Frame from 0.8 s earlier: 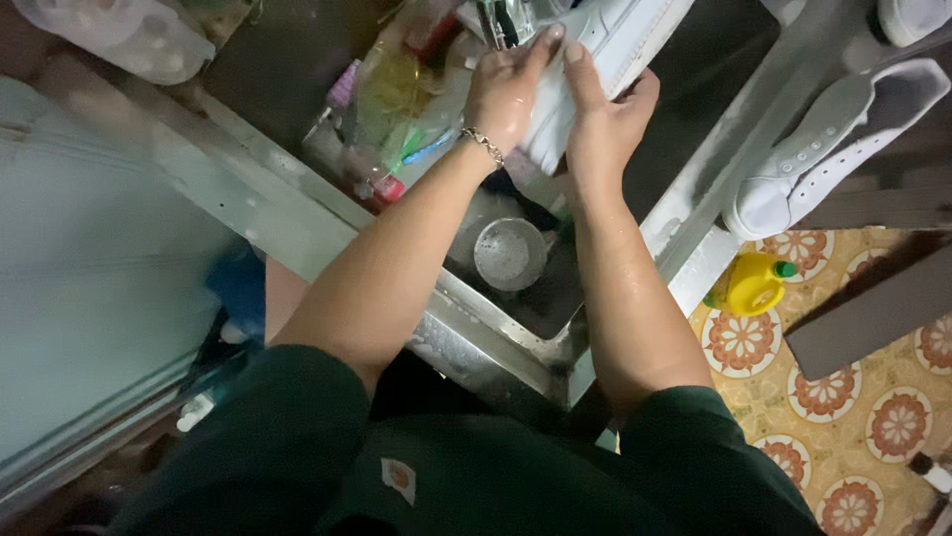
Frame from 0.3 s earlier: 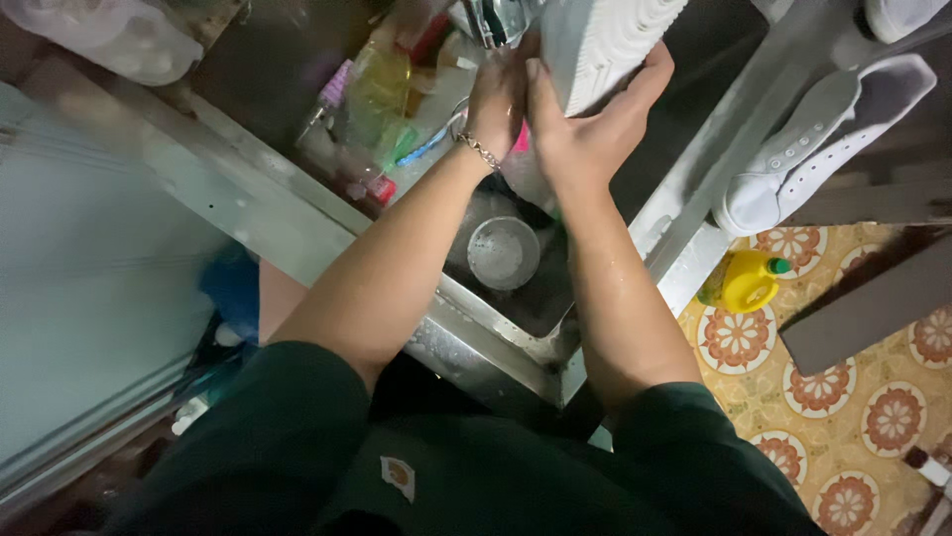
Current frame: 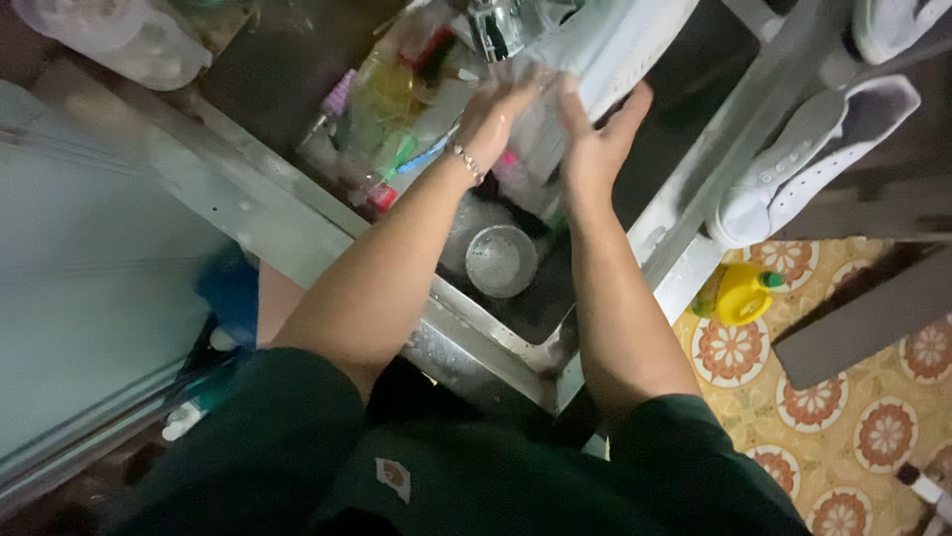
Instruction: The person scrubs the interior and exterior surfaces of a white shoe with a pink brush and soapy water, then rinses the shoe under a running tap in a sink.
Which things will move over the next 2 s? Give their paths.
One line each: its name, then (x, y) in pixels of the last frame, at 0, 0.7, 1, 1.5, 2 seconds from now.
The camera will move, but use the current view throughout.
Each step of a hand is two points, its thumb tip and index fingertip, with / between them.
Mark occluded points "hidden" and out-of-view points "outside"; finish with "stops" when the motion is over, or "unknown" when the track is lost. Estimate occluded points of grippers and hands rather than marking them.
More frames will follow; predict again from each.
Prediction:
white perforated sneaker: (613, 48) (504, 104) (505, 103) (511, 90) (524, 84)
left hand: (538, 70)/(530, 105) (454, 125)/(414, 90) (480, 119)/(487, 117) (490, 133)/(469, 99) (478, 147)/(477, 108)
right hand: (571, 81)/(619, 69) (550, 67)/(494, 70) (531, 62)/(474, 67) (485, 104)/(524, 91) (516, 95)/(535, 72)

